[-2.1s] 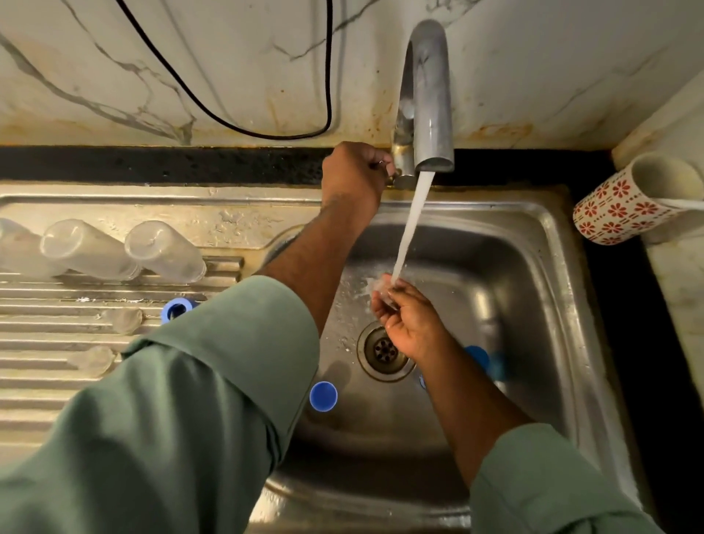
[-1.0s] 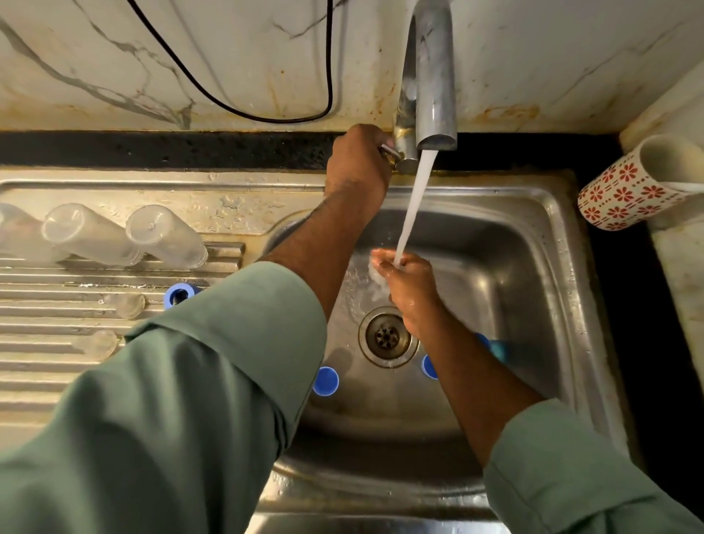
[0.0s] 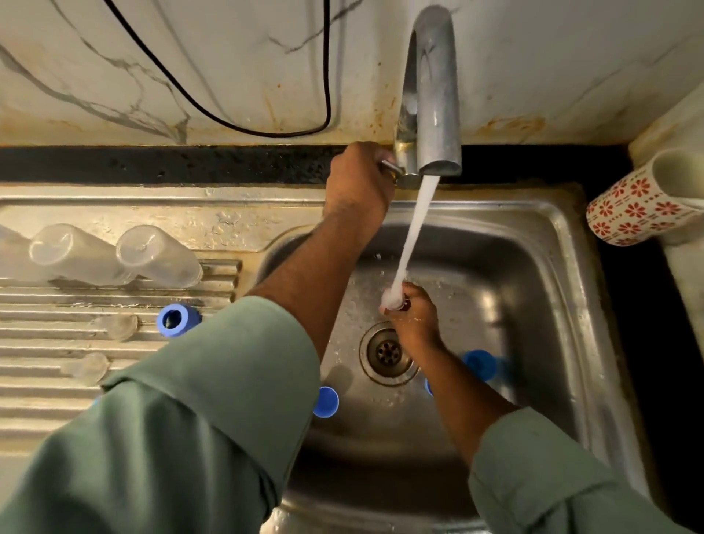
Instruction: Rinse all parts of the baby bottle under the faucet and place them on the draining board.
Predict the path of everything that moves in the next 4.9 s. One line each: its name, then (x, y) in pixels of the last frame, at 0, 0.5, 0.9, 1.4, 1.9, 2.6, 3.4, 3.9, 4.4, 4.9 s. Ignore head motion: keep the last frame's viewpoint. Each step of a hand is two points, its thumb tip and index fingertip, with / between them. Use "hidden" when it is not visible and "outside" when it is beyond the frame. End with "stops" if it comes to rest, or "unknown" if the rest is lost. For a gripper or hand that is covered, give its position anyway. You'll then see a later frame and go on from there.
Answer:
clear silicone nipple: (392, 298) (388, 290) (406, 295) (244, 319) (31, 331) (55, 334) stops
periwinkle blue bottle cap: (326, 402) (326, 402) (326, 402) (326, 402) (326, 402) (326, 402) (385, 328) (405, 276) (386, 305) (386, 283)
left hand: (383, 168)/(387, 158) (387, 206)/(403, 166) (354, 293)/(370, 266) (136, 363)/(163, 319) (21, 411)/(24, 381) (167, 403)/(186, 385) (384, 252)/(373, 231) (386, 170)/(386, 164) (392, 167)/(390, 164) (397, 163)/(393, 159)
right hand: (381, 305)/(385, 289) (387, 298)/(377, 293) (406, 295)/(414, 301) (228, 315)/(249, 329) (11, 330)/(16, 317) (248, 378)/(246, 374) (376, 344)/(378, 316) (385, 293)/(395, 261) (378, 289)/(385, 279) (385, 258)/(378, 269)

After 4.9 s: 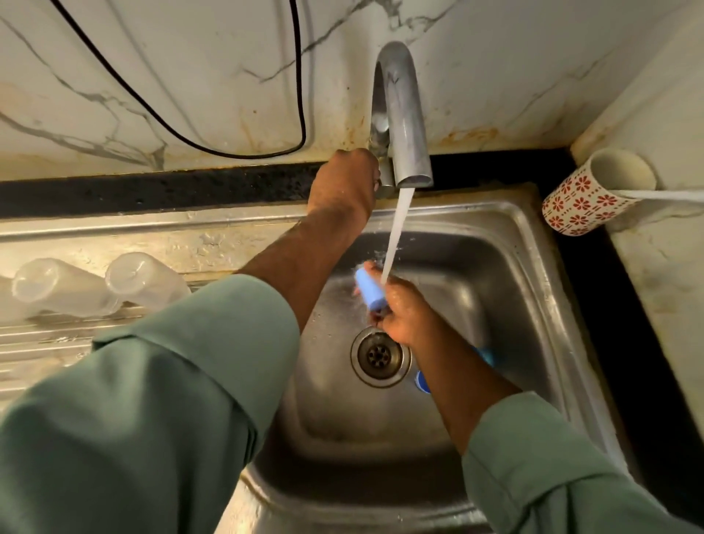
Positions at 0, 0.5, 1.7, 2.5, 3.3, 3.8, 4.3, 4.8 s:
metal faucet handle: (376, 176) (374, 174) (377, 172) (375, 180) (375, 180) (375, 180) (375, 180) (374, 160)
periwinkle blue bottle cap: (371, 288) (370, 286) (375, 280) (206, 317) outside stops
periwinkle blue bottle cap: (422, 381) (422, 381) (422, 381) (422, 381) (422, 381) (422, 381) (413, 364) (377, 281)
left hand: (372, 176)/(367, 173) (367, 178)/(362, 167) (380, 187)/(375, 171) (3, 417)/(18, 378) outside (356, 395)/(356, 371) (379, 337)/(375, 324) (376, 174)/(372, 160)
right hand: (367, 264)/(362, 276) (359, 305)/(361, 282) (366, 293)/(374, 254) (193, 344)/(185, 300) (21, 439)/outside (407, 401)/(394, 371) (419, 383)/(404, 352) (364, 301)/(369, 261)

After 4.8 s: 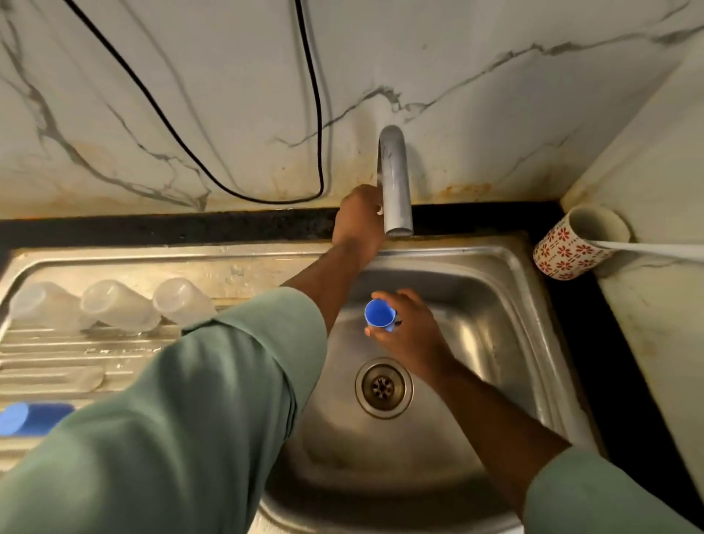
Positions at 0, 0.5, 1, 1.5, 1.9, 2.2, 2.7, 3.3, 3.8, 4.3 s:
metal faucet handle: (380, 209) (377, 222) (373, 221) (374, 223) (373, 225) (372, 222) (377, 216) (380, 228) (380, 228) hidden
periwinkle blue bottle cap: (380, 314) (384, 305) (384, 327) (373, 334) (372, 329) (384, 313) (369, 326) (392, 323) (216, 354) (9, 374)
left hand: (380, 221)/(377, 209) (372, 220)/(374, 225) (367, 223)/(371, 230) (373, 220)/(372, 223) (371, 222)/(372, 221) (372, 229)/(375, 230) (372, 228)/(385, 233) (334, 355)/(340, 330) (129, 421)/(141, 386) (14, 460)/(11, 415)
right hand: (367, 331)/(373, 295) (361, 318)/(371, 302) (381, 310)/(382, 317) (369, 337)/(369, 328) (365, 342)/(366, 321) (384, 300)/(374, 322) (369, 339)/(372, 313) (396, 347)/(398, 329) (219, 379)/(199, 336) (5, 369)/outside

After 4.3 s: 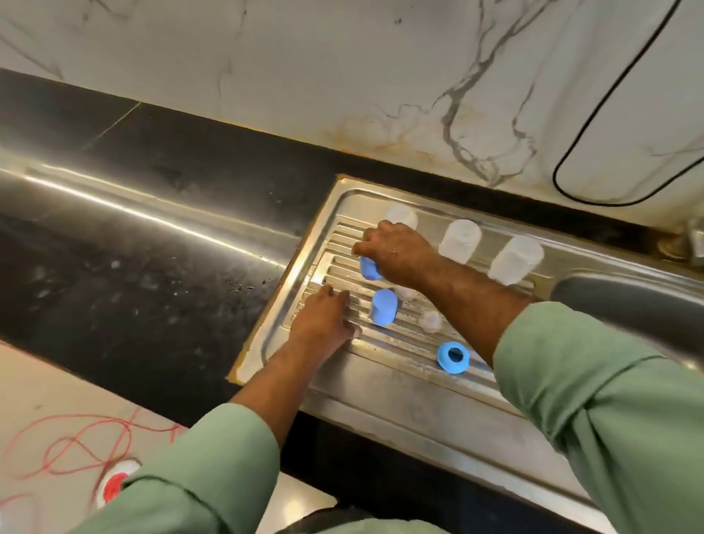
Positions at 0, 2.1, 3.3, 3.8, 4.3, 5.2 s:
translucent teal bottle cap: hidden (674, 327) (631, 346) (641, 347) (649, 342) outside
left hand: (358, 331)/(350, 298) outside/(701, 249) outside outside/(697, 243) outside (685, 279)/(698, 260)
right hand: (376, 262)/(356, 248) (661, 332)/(667, 307) (611, 340)/(611, 336) (626, 351)/(633, 331) (627, 347)/(657, 321) outside

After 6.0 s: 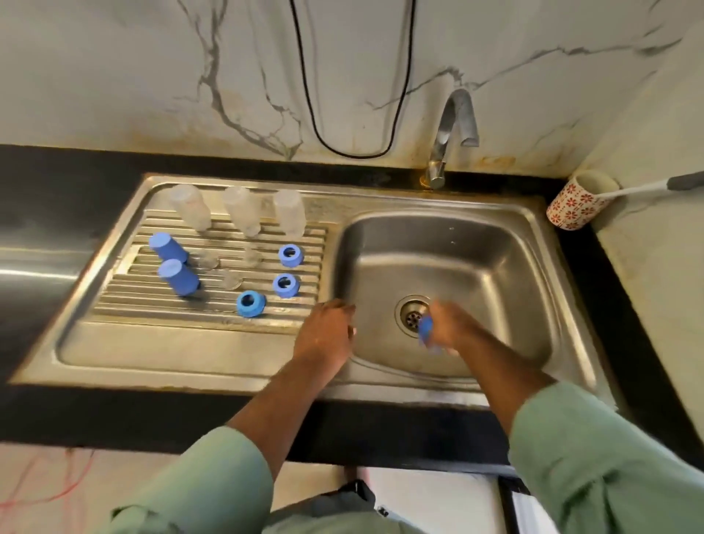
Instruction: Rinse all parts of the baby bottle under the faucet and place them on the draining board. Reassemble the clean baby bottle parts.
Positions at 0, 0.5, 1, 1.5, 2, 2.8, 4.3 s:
clear silicone nipple: (231, 280) (231, 280) (231, 280) (231, 280) (220, 274) (199, 264) (172, 256)
translucent teal bottle cap: (426, 328) (296, 285) (122, 278) (130, 281) stops
teal screw ring: (251, 304) (251, 304) (251, 304) (251, 304) (251, 304) (263, 277) (175, 256)
left hand: (351, 319)/(353, 296) (212, 361)/(210, 333) (96, 313)/(108, 300) (99, 292)/(105, 293) (218, 287)/(233, 256) (205, 269)/(188, 256) (154, 253)/(176, 266)
right hand: (418, 323)/(421, 304) (287, 313)/(281, 271) (114, 273)/(93, 262) (135, 295)/(120, 266) (239, 314)/(242, 285) (237, 284)/(250, 263) (147, 278)/(148, 225)

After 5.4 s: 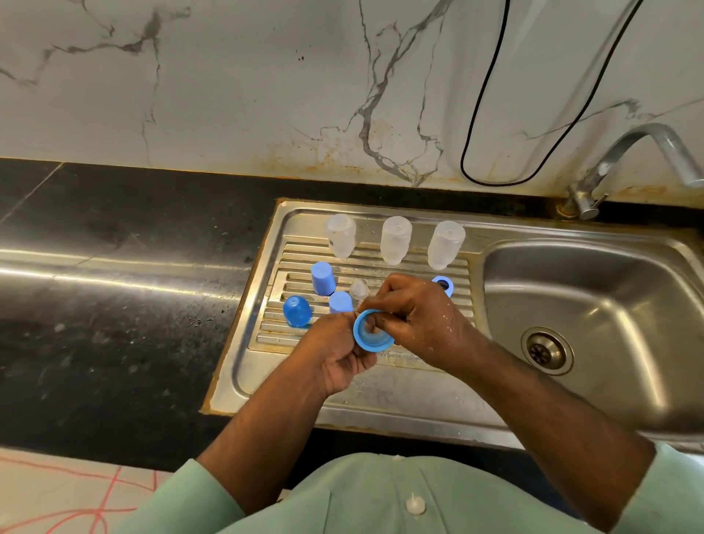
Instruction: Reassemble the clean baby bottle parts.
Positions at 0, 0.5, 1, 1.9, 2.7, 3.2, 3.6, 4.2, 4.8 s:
clear silicone nipple: (373, 330) (369, 322) (363, 316) (368, 271) (409, 232) (409, 224) (392, 253) hidden hidden
teal screw ring: (374, 330) (370, 322) (362, 316) (367, 270) (403, 244) (384, 226) (364, 255) (327, 287) (380, 284)
clear baby bottle with logo: (341, 236) (341, 236) (341, 236) (341, 236) (321, 219) (336, 241) (332, 264) (312, 288) (336, 288)
left hand: (372, 313)/(378, 318) (371, 312)/(381, 313) (366, 299)/(378, 302) (363, 264)/(373, 265) (338, 211)/(326, 183) (323, 212)/(333, 227) (325, 232)/(341, 252) (307, 259)/(322, 273) (336, 254)/(332, 263)
right hand: (369, 313)/(355, 305) (364, 320)/(360, 308) (351, 304)/(362, 307) (363, 262)/(356, 248) (390, 252)/(402, 209) (383, 253)/(394, 208) (370, 275)/(362, 229) (328, 245)/(337, 256) (364, 235)/(376, 267)

